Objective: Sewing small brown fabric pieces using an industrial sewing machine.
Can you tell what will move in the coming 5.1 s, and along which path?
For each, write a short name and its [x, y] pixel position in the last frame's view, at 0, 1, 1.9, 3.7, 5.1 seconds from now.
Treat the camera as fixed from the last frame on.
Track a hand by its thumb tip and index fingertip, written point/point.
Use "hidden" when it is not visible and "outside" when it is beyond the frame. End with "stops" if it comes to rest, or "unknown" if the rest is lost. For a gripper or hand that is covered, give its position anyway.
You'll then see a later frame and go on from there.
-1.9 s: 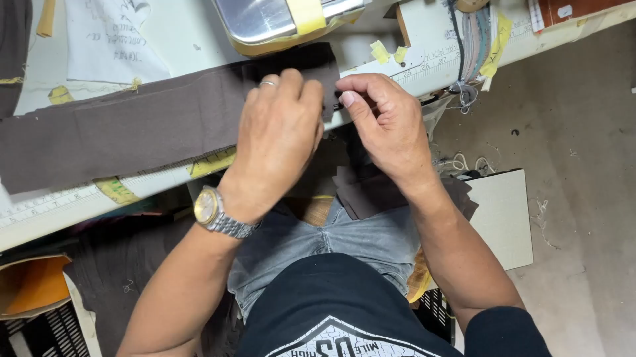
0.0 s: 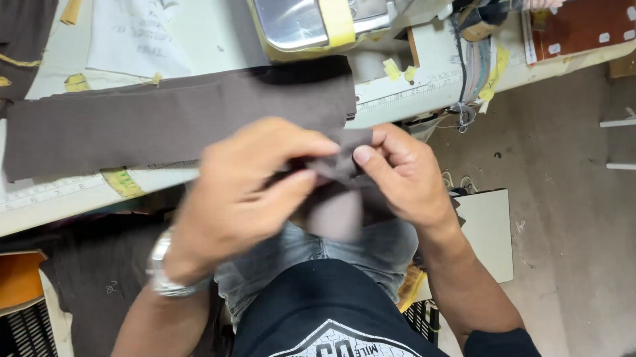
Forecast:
brown fabric strip: [333, 183] [344, 195] [330, 179] hidden [374, 208]
left hand: [293, 172]/[316, 156] [342, 176]/[334, 178] [314, 153]/[314, 151] outside/[257, 1] [322, 103]/[329, 103]
right hand: [358, 151]/[358, 155] [345, 177]/[337, 174] [357, 167]/[346, 162] [383, 75]/[378, 46] [389, 121]/[375, 118]

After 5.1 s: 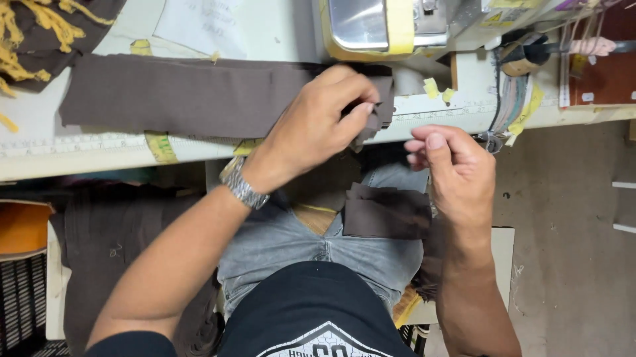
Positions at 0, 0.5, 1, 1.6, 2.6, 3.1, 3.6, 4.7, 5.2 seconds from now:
brown fabric strip: [224, 99] [274, 96] [347, 141] [376, 170] [425, 70] [407, 54] [436, 48] [453, 33] [463, 35]
left hand: [369, 106]/[374, 107] [127, 114]/[150, 51] [240, 110]/[232, 124] [392, 154]/[388, 144] [440, 22]/[429, 17] [431, 1]/outside [460, 65]/[413, 26] [459, 79]/[426, 65] [440, 66]/[435, 66]
right hand: [428, 134]/[412, 130] [424, 93]/[423, 121] [386, 141]/[384, 143] [388, 166]/[379, 158] [446, 72]/[450, 56] [434, 72]/[433, 39] [428, 59]/[429, 22] [444, 78]/[458, 45] [444, 79]/[463, 40]

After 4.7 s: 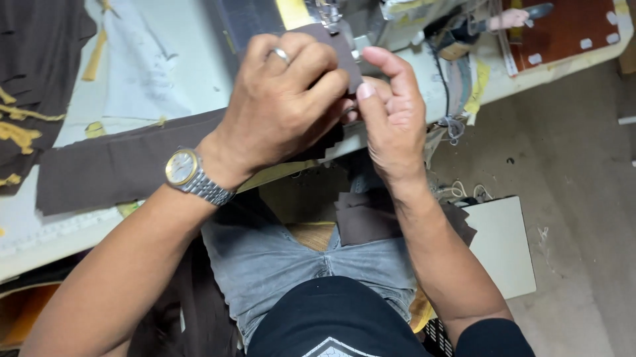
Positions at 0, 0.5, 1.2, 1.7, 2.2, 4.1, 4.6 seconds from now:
brown fabric strip: [333, 55] [344, 53] [331, 16] [243, 9] [378, 211] [340, 227] [340, 227]
brown fabric strip: [154, 159] [154, 159] [154, 159] [154, 159] [154, 159] [179, 149] [342, 118]
left hand: [358, 92]/[329, 84] [343, 81]/[339, 82] [306, 8]/[312, 4] outside/[249, 4] [348, 223]/[354, 209] unknown
right hand: [361, 86]/[365, 53] [359, 88]/[365, 49] [344, 47]/[358, 31] [376, 115]/[369, 108] [409, 220]/[410, 229] [361, 111]/[355, 108] unknown

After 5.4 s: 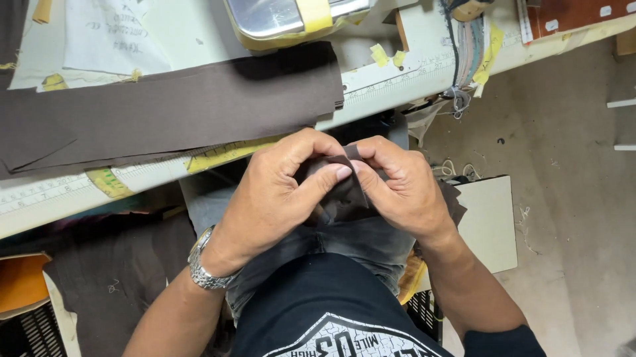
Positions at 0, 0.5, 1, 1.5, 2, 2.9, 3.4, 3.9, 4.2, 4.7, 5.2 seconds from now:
brown fabric strip: [340, 188] [334, 180] [319, 163] [316, 164] [302, 163] [319, 24] outside [351, 120] [364, 177] [359, 199] [359, 199]
brown fabric strip: [171, 109] [171, 109] [171, 109] [171, 109] [171, 109] [171, 109] [171, 109] [171, 109] [171, 109] [171, 109] [144, 122]
left hand: [344, 166]/[341, 166] [334, 155]/[334, 146] [304, 141]/[296, 139] [291, 147]/[281, 144] [275, 133]/[261, 133] outside outside outside [353, 181]/[364, 153] [313, 117]/[309, 101] [269, 126]/[252, 85]
right hand: [355, 163]/[344, 158] [345, 168]/[332, 156] [331, 156]/[330, 122] [337, 159]/[333, 133] [326, 142]/[325, 147] [360, 27]/outside [362, 23]/outside [379, 73]/[368, 46] [378, 156]/[369, 150] [429, 193]/[435, 181] [306, 110]/[292, 101]

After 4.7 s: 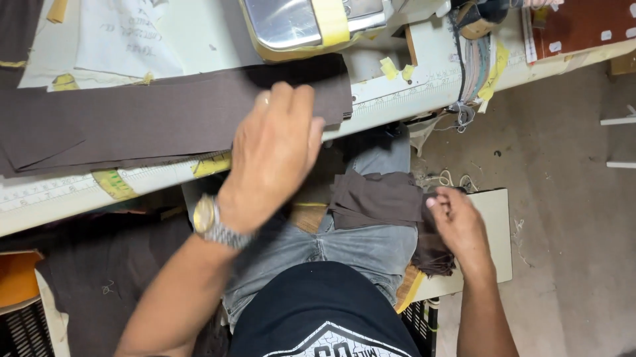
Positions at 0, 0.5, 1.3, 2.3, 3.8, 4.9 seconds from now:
brown fabric strip: [174, 114] [172, 115] [385, 180] [295, 207] [314, 78] [329, 36]
left hand: [320, 123]/[316, 108] [277, 131]/[263, 91] [277, 173]/[290, 136] [270, 191]/[268, 193] [332, 43]/[322, 34] outside
right hand: [429, 202]/[435, 190] [314, 117]/[301, 107] [415, 171]/[423, 144] [298, 182]/[292, 181] [352, 85]/[348, 76] [370, 48]/outside

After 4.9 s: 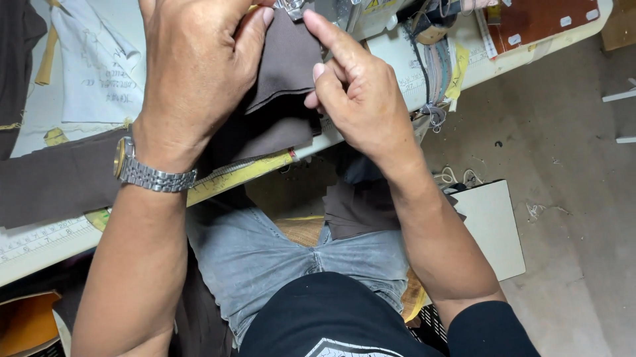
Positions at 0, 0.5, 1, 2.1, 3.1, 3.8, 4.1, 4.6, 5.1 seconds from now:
brown fabric strip: [283, 64] [284, 42] hidden [324, 223] stops
brown fabric strip: [104, 171] [104, 171] [104, 171] [144, 158] [154, 144] [144, 149] [163, 202] [136, 162] [138, 204]
left hand: [265, 10]/[267, 9] [291, 60]/[290, 50] [209, 10]/[212, 37] [282, 129]/[284, 131] outside outside [175, 168]/[175, 143] outside [76, 253]/[54, 252]
right hand: [319, 71]/[307, 14] [322, 67]/[310, 55] [313, 75]/[303, 32] [421, 190]/[423, 174] [315, 100]/[316, 96] [308, 111]/[319, 121] [153, 275]/[173, 277] [340, 121]/[338, 123] [322, 146]/[329, 145]

